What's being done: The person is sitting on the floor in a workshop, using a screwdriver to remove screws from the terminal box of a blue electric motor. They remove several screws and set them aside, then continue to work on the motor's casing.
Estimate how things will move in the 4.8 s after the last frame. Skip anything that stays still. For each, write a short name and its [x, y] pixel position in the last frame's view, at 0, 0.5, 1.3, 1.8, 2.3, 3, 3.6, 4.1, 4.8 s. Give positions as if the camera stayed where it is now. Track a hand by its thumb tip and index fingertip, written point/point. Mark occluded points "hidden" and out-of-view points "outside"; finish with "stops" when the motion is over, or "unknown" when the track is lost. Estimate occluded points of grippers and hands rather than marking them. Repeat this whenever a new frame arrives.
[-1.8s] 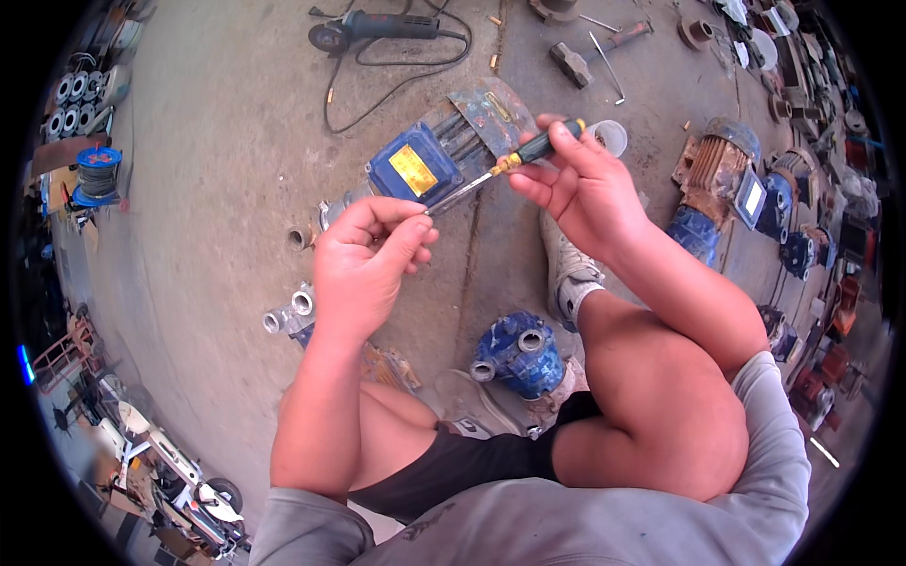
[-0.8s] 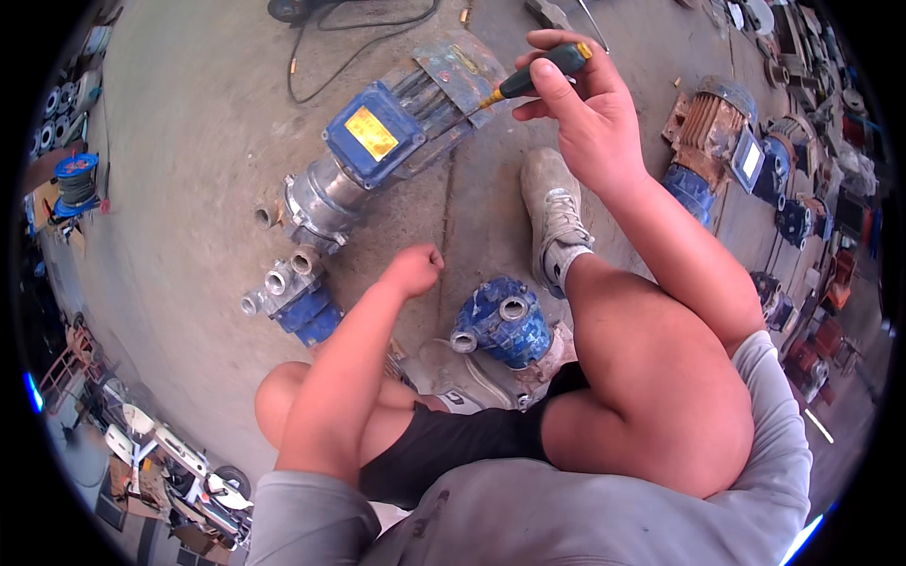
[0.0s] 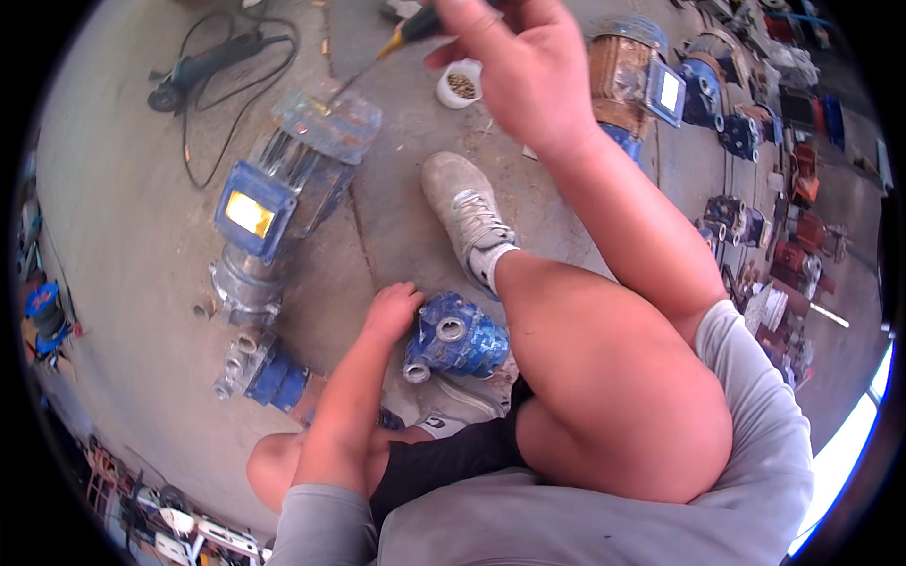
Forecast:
green and yellow screwdriver: [411, 31] [692, 84] [695, 240] outside [242, 271] [249, 312] [415, 300] [543, 460] [536, 459]
small brass screw: hidden hidden hidden [257, 301] [219, 312] [263, 327] hidden hidden hidden
left hand: [411, 306]/[415, 304] [383, 298]/[380, 298] [287, 251]/[286, 238] [257, 307]/[249, 293] [220, 324]/[218, 304] [260, 334]/[255, 313] [228, 414]/[224, 382] [435, 430]/[447, 426] [531, 448]/[519, 452]
right hand: outside [698, 35]/[687, 16] [703, 218]/[685, 221] outside/[255, 74] [393, 347]/[407, 323] [397, 371]/[399, 347] [429, 313]/[424, 277] [545, 469]/[554, 465] [531, 464]/[541, 460]

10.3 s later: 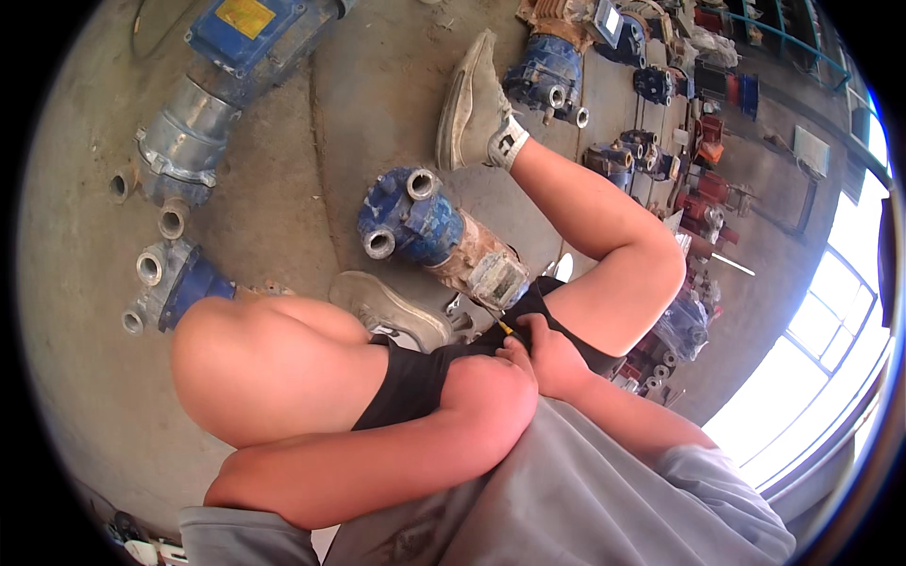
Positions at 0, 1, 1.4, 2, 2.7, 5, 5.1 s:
green and yellow screwdriver: [511, 333] [513, 339] [509, 333] [509, 334] [501, 337] outside outside
left hand: [501, 386]/[498, 359] [494, 404]/[494, 374] [487, 403]/[489, 371] [480, 411]/[487, 374] [480, 411]/[483, 385] [219, 66]/[221, 54] [222, 68]/[225, 55]
right hand: [516, 332]/[523, 331] [512, 334]/[504, 344] [510, 338]/[521, 345] [513, 336]/[517, 341] [500, 339]/[500, 348] unknown

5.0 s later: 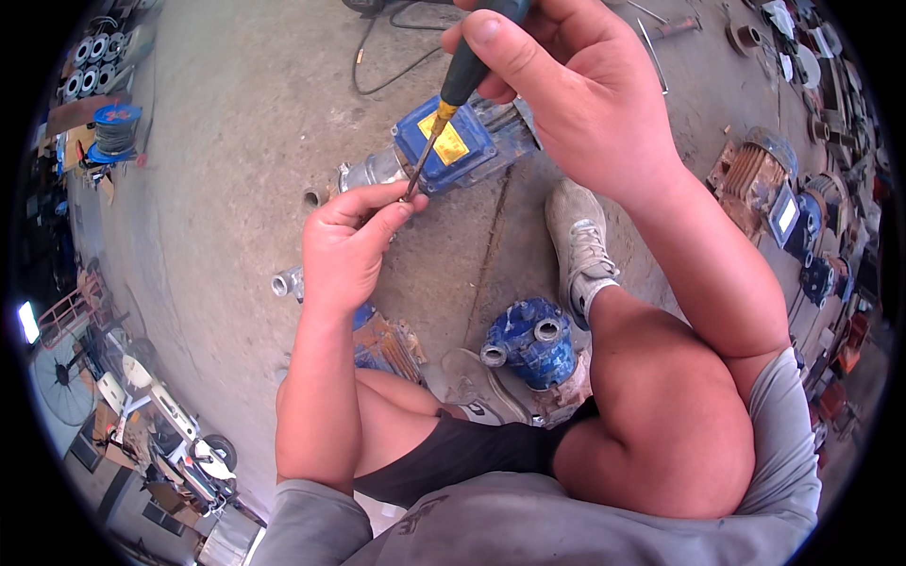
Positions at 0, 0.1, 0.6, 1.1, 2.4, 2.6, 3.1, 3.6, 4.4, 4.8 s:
green and yellow screwdriver: [456, 85] [456, 86] [467, 97] [492, 102] [443, 154] [450, 161] [460, 141] [458, 131] [448, 137] [440, 146]
small brass screw: [405, 200] [406, 202] [450, 178] hidden hidden hidden hidden hidden hidden hidden
left hand: [403, 205]/[409, 189] [406, 207]/[412, 191] [451, 185]/[448, 173] [486, 153]/[457, 135] [461, 165]/[441, 135] [450, 172]/[426, 140] [460, 156]/[440, 121] [475, 155]/[451, 120] [462, 152]/[448, 118] [383, 183]/[400, 134]
right hand: [473, 28]/[463, 12] [471, 28]/[462, 13] [467, 79]/[465, 51] [499, 137]/[483, 95] [469, 190]/[458, 139] [465, 195]/[461, 136] [457, 170]/[465, 120] [455, 185]/[456, 120] [441, 176]/[446, 125] [453, 175]/[450, 125]

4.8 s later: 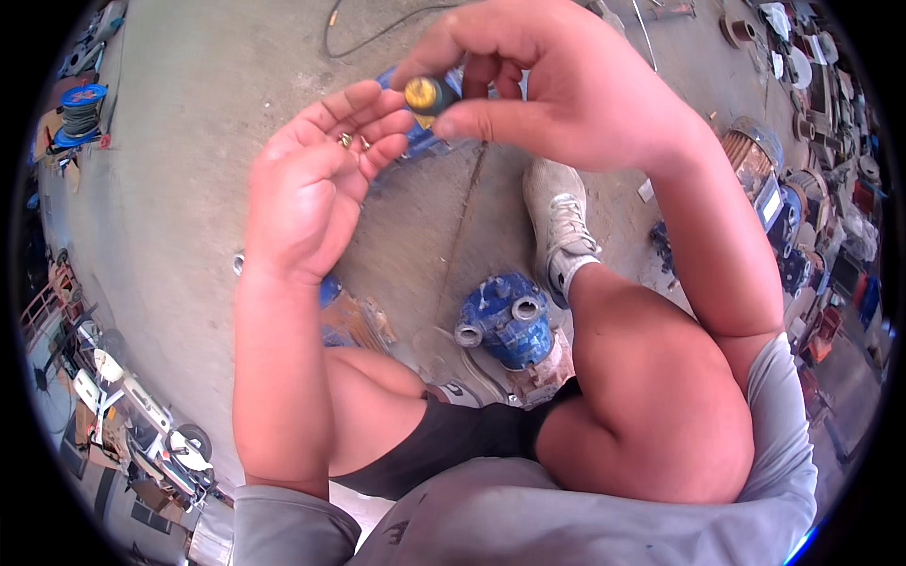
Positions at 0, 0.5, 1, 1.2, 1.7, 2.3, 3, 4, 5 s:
green and yellow screwdriver: [429, 96] [454, 65] [464, 73] [458, 74] [469, 17] [453, 25] [436, 27] [355, 67] [275, 132]
small brass screw: [345, 140] [349, 121] [355, 122] [357, 123] [362, 124] [353, 117] [351, 115] hidden hidden
left hand: [354, 145]/[376, 90] [333, 121]/[363, 111] [330, 135]/[352, 112] [343, 137]/[354, 120] [336, 121]/[351, 124] [341, 123]/[356, 111] [340, 119]/[354, 115] [382, 130]/[378, 100] [375, 110]/[363, 102]
right hand: [444, 132]/[443, 74] [441, 89]/[433, 43] [455, 105]/[454, 51] [446, 119]/[456, 60] [474, 17]/outside outside [468, 7]/outside [369, 95]/[345, 65] [300, 156]/[268, 118]

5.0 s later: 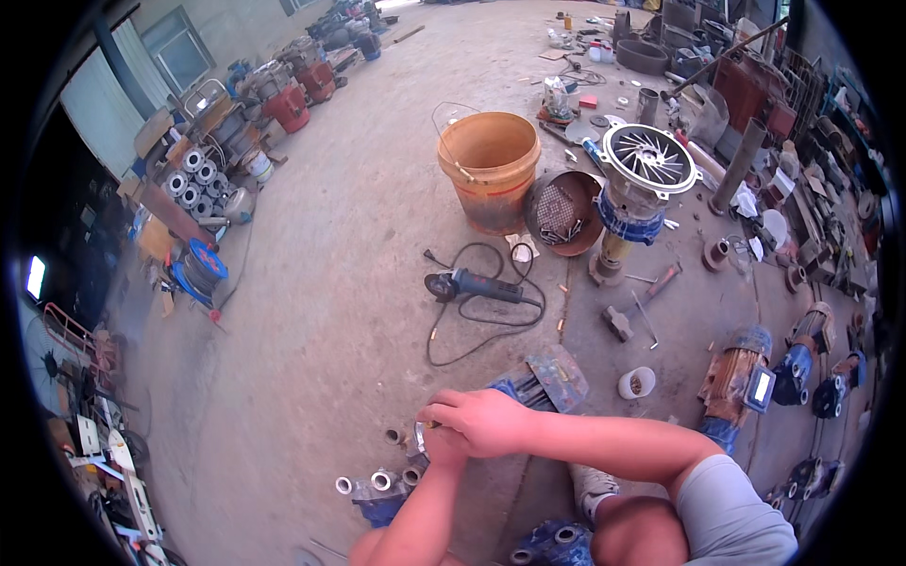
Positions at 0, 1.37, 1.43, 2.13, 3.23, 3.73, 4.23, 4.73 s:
green and yellow screwdriver: [432, 423] [438, 403] [429, 398] [440, 400] [465, 386] [485, 390] stops
left hand: [469, 413]/[462, 407] [462, 427]/[450, 422] [448, 402]/[436, 397] [447, 405]/[445, 400] [481, 405]/[479, 395] [482, 401]/[482, 392] [490, 409]/[506, 392] [476, 391]/[478, 378]
right hand: [443, 436]/[429, 416] [442, 422]/[447, 406] [434, 410]/[440, 393] [440, 412]/[442, 396] [460, 387]/[485, 382] [488, 391]/[498, 390] [488, 397]/[496, 382] [498, 392]/[502, 384]

